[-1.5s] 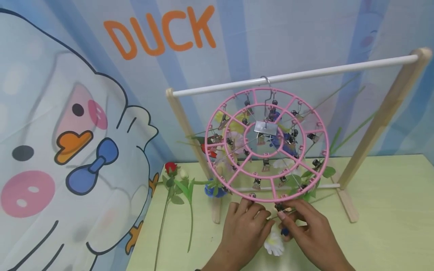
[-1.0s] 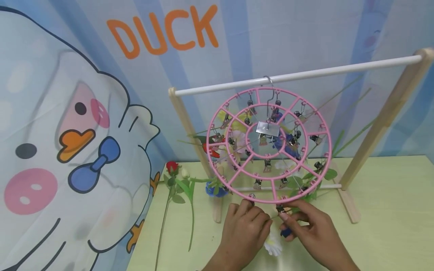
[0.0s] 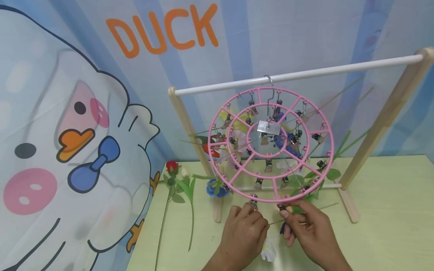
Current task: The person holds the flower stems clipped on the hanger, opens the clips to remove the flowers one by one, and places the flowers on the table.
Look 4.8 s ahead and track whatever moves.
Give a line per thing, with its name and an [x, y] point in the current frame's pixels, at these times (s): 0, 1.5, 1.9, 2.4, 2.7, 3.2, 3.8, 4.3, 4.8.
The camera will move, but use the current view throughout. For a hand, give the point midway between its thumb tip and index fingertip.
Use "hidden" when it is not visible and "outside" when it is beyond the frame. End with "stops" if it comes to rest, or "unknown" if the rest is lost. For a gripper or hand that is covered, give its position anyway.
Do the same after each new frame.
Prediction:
white flower with thin stem: [269, 248] [236, 237] [226, 233] [216, 224] [204, 211] [191, 195] [190, 185] [194, 176] [195, 173]
left hand: [263, 218] [234, 218] [224, 215] [215, 208] [209, 205] [205, 197] [200, 188] [199, 181] [201, 180]
right hand: [276, 202] [291, 193] [299, 189] [309, 189] [318, 190] [327, 192] [331, 193] [337, 197] [342, 200]

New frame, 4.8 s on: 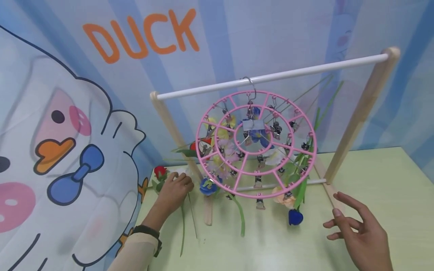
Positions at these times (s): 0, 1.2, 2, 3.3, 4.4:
left hand: [191, 183] [192, 187] [194, 191] [222, 195] [241, 212]
right hand: [325, 194] [325, 195] [320, 196] [305, 171] [293, 173]

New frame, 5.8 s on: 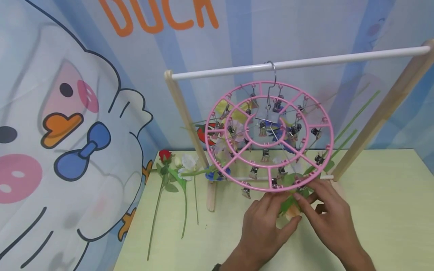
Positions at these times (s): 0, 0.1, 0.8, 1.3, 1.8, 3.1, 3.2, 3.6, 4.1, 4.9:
blue tulip: [285, 205] [284, 205] [275, 213] [223, 214] [224, 205] [218, 199] [219, 200] [212, 196] [201, 192] [218, 180]
left hand: [290, 199] [288, 194] [282, 201] [273, 201] [270, 201] [266, 199] [265, 199] [252, 204] [235, 204] [230, 213]
right hand: [290, 184] [289, 184] [284, 192] [280, 193] [278, 193] [276, 196] [276, 196] [279, 193] [283, 190] [287, 189]

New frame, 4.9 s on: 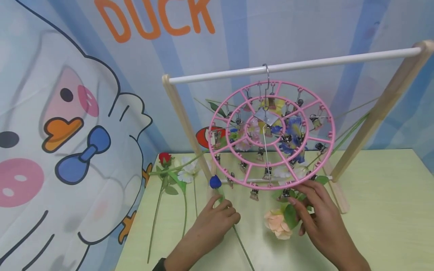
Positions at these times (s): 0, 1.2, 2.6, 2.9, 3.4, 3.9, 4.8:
blue tulip: [216, 182] [221, 183] [218, 194] [220, 191] [223, 194] [223, 193] [222, 198]
left hand: [229, 215] [224, 214] [253, 195] [256, 190] [256, 187] [255, 186] [252, 197]
right hand: [284, 191] [298, 188] [313, 184] [314, 179] [311, 177] [309, 175] [305, 174]

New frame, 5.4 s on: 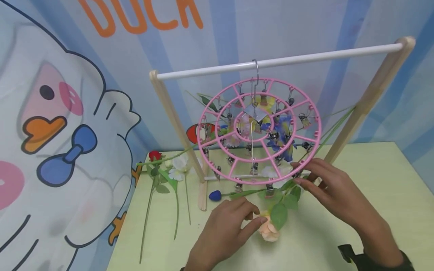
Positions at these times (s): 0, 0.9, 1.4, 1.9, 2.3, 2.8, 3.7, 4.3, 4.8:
peach rose with leaves: [269, 227] [269, 227] [264, 213] [221, 220] [219, 218] [218, 214] [219, 214] [215, 222] [211, 220]
left hand: [258, 211] [268, 194] [265, 190] [265, 186] [265, 188] [264, 190] [261, 199] [255, 206] [249, 204]
right hand: [289, 176] [272, 184] [269, 184] [268, 184] [267, 184] [266, 184] [269, 187] [271, 185] [274, 182]

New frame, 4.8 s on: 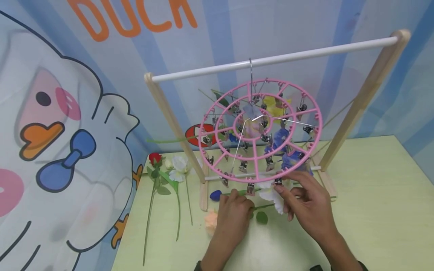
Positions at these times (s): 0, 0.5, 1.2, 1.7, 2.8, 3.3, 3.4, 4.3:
left hand: [250, 203] [249, 201] [250, 202] [249, 201] [261, 201] [261, 203] stops
right hand: [274, 181] [281, 176] [301, 169] [320, 162] [312, 148] [301, 145] [300, 147] [290, 159]

